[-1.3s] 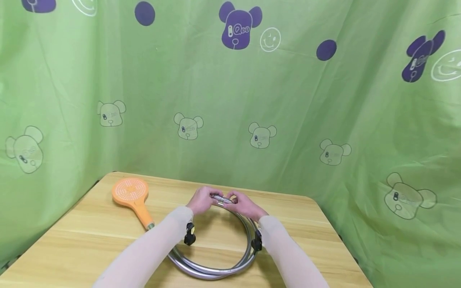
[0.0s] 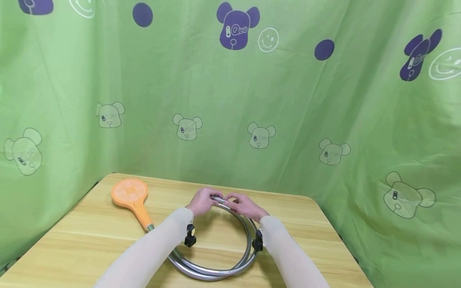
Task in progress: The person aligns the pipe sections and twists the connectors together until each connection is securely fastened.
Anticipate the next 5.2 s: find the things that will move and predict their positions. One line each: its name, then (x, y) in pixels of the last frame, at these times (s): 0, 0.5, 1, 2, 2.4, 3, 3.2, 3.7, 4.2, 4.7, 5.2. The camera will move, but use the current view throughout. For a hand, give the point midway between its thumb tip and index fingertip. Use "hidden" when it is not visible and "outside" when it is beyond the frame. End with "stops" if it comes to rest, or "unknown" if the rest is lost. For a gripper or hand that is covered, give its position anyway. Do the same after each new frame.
right hand: (236, 203) (237, 202) (236, 204) (234, 205) (235, 205) (236, 206) (236, 207) (236, 206) (240, 208) (251, 207) (260, 206)

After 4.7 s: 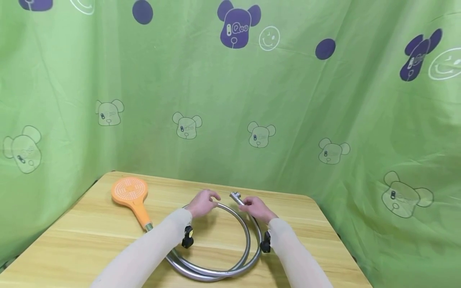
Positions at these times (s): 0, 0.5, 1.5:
right hand: (251, 206) (259, 205) (266, 212)

